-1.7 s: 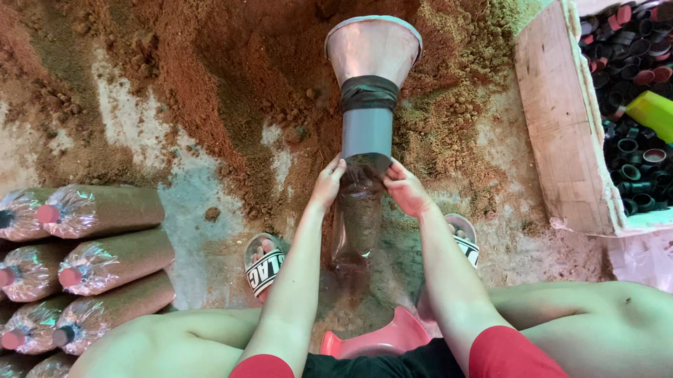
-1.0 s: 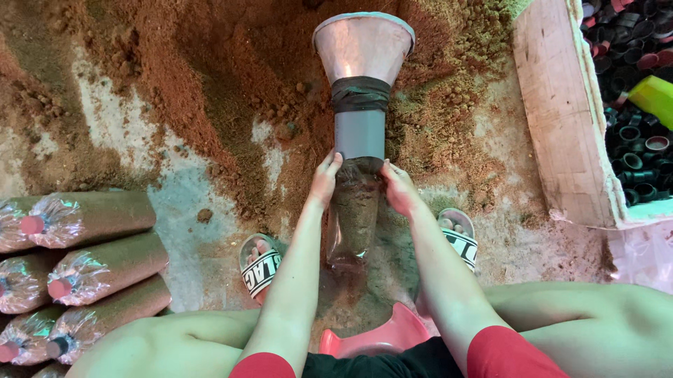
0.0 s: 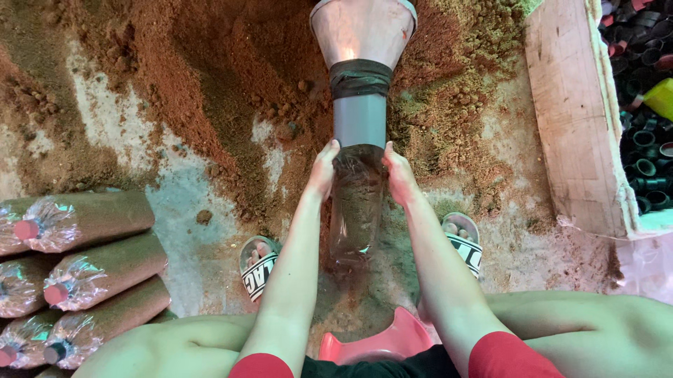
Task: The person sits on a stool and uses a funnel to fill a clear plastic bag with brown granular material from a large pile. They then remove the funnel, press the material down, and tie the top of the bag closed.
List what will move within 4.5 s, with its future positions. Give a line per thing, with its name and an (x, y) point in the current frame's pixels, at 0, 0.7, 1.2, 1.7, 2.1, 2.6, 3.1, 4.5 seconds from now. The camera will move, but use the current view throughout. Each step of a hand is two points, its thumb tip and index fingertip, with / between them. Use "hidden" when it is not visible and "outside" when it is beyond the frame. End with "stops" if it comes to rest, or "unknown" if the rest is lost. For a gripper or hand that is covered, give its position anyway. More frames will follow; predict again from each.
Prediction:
metal funnel with taped gray spout: (361, 69) (366, 70) (366, 63) (370, 65) (370, 70) (371, 67) (318, 100) (283, 25)
clear plastic bag of brown material: (356, 210) (359, 208) (360, 203) (362, 205) (362, 206) (363, 203) (362, 226) (317, 146)
left hand: (334, 140)/(333, 138) (342, 135)/(341, 137) (353, 129)/(345, 129) (343, 141)/(342, 131) (347, 136)/(346, 133) (361, 127)/(343, 126) (337, 157)/(315, 159) (293, 89)/(264, 67)
right hand: (392, 144)/(377, 148) (397, 140)/(380, 147) (392, 138)/(382, 142) (394, 146)/(385, 137) (396, 144)/(390, 144) (402, 121)/(383, 129) (329, 155)/(348, 147) (295, 82)/(308, 50)

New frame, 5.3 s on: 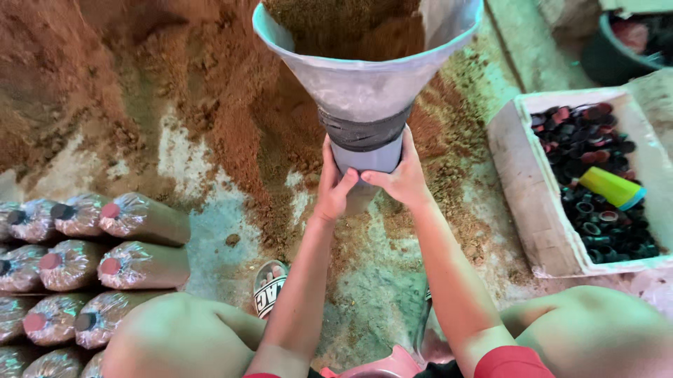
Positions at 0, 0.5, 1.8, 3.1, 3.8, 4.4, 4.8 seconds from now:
metal funnel with taped gray spout: (366, 89) (389, 120) (355, 127) (347, 81) (365, 60) (361, 116) (354, 120)
clear plastic bag of brown material: (363, 196) (369, 215) (352, 252) (357, 208) (358, 197) (357, 210) (351, 215)
left hand: (358, 167)/(330, 129) (366, 173)/(343, 134) (346, 183)/(338, 188) (346, 142)/(333, 149) (349, 148)/(335, 133) (341, 176)/(330, 148) (331, 182)/(320, 159)
right hand: (360, 181)/(388, 122) (368, 185)/(403, 131) (343, 178)/(365, 177) (346, 148)/(365, 131) (354, 158)/(381, 117) (354, 194)/(392, 139) (345, 201)/(379, 146)

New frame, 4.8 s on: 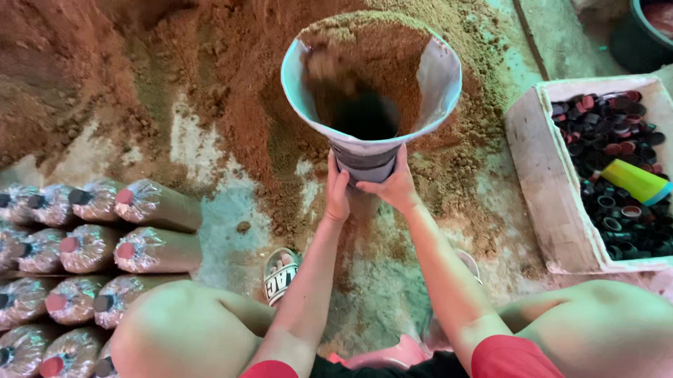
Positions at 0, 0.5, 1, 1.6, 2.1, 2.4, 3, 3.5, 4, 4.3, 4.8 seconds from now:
metal funnel with taped gray spout: (370, 105) (418, 82) (474, 49) (437, 126) (437, 100) stops
clear plastic bag of brown material: (363, 204) (363, 187) (365, 175) (365, 170) (365, 170) (366, 163) (368, 173) (366, 176) (366, 159) (366, 172) (366, 165)
left hand: (344, 170)/(333, 146) (339, 156)/(340, 137) (345, 158)/(342, 138) (348, 138)/(344, 133) (337, 159)/(331, 150) (349, 179)/(348, 166) (350, 164)/(344, 162) (340, 166)/(327, 178) (334, 138)/(323, 155) (341, 165)/(329, 176) (335, 154)/(329, 170)
right hand: (358, 189)/(394, 134) (381, 153)/(407, 127) (417, 107)/(438, 108) (403, 163)/(438, 158) (406, 125)/(414, 122) (395, 130)/(406, 137) (397, 160)/(408, 165) (389, 159)/(407, 165) (398, 143)/(409, 155) (392, 158)/(406, 170) (396, 150)/(403, 161)

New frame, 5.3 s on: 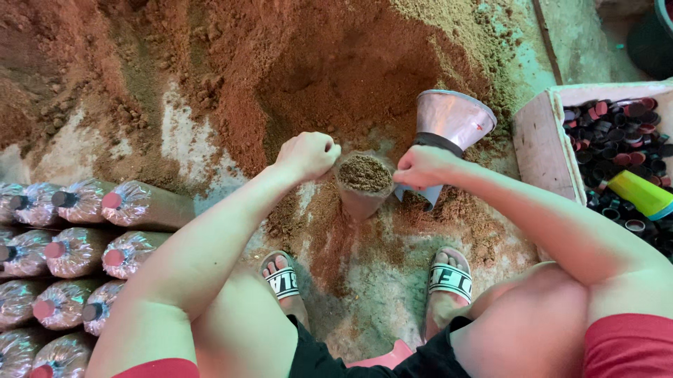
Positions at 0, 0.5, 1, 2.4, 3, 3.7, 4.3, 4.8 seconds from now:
left hand: (341, 148)/(328, 165) (344, 179)/(333, 192) (342, 172)/(333, 187) (348, 181)/(332, 194) (339, 178)/(329, 188) (343, 165)/(329, 177) (359, 176)/(329, 199) (341, 171)/(330, 183)
right hand: (394, 178)/(407, 187) (396, 162)/(409, 172) (401, 171)/(419, 177) (386, 166)/(409, 171) (394, 174)/(419, 181) (407, 162)/(424, 170) (382, 166)/(414, 174) (403, 165)/(418, 177)

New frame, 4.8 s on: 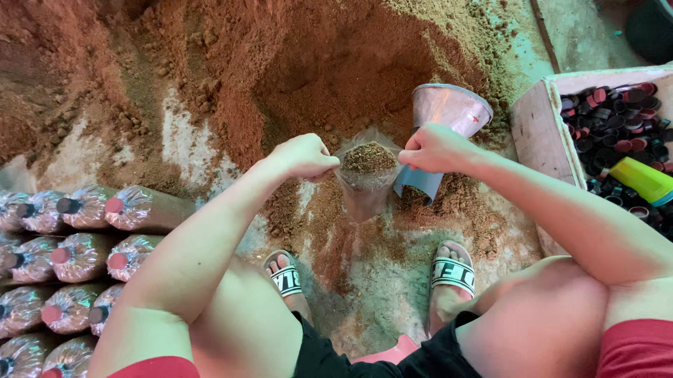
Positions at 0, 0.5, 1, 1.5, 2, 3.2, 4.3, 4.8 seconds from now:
clear plastic bag of brown material: (368, 175) (364, 188) (369, 199) (370, 193) (370, 194) (373, 205) (371, 228) (373, 225)
left hand: (336, 166)/(326, 179) (352, 164)/(343, 164) (372, 193)/(360, 178) (362, 180)/(358, 176) (364, 183)/(360, 177) (359, 184)/(359, 178) (357, 203)/(359, 198) (359, 209)/(367, 200)
right hand: (398, 158)/(413, 169) (383, 185)/(390, 162) (385, 194)/(388, 175) (384, 172)/(382, 171) (384, 176)/(378, 168) (381, 174)/(376, 172) (363, 204)/(379, 196) (368, 199)/(379, 204)

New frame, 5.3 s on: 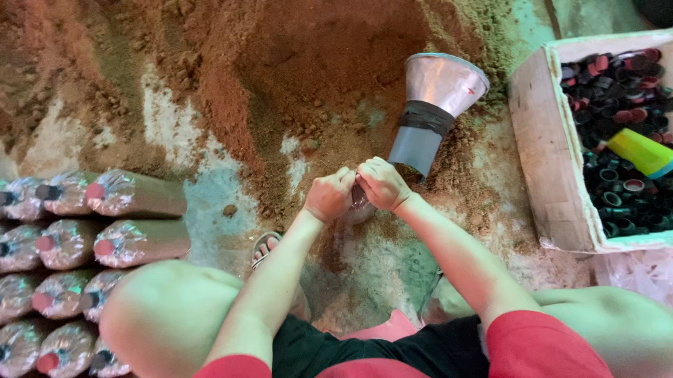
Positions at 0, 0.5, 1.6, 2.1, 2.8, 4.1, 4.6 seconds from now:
clear plastic bag of brown material: (359, 200) (361, 197) (358, 195) (362, 192) (358, 190) (356, 179) (357, 176)
left hand: (349, 188)/(353, 180) (355, 186)/(359, 180) (352, 186)/(359, 173) (354, 183)/(362, 169) (351, 174)/(347, 164) (317, 177)/(320, 177) (344, 190)/(334, 180)
right hand: (353, 176)/(362, 180) (354, 178)/(364, 182) (354, 169)/(361, 177) (360, 165)/(370, 176) (349, 147)/(352, 142) (388, 150)/(403, 160) (363, 203)/(353, 138)

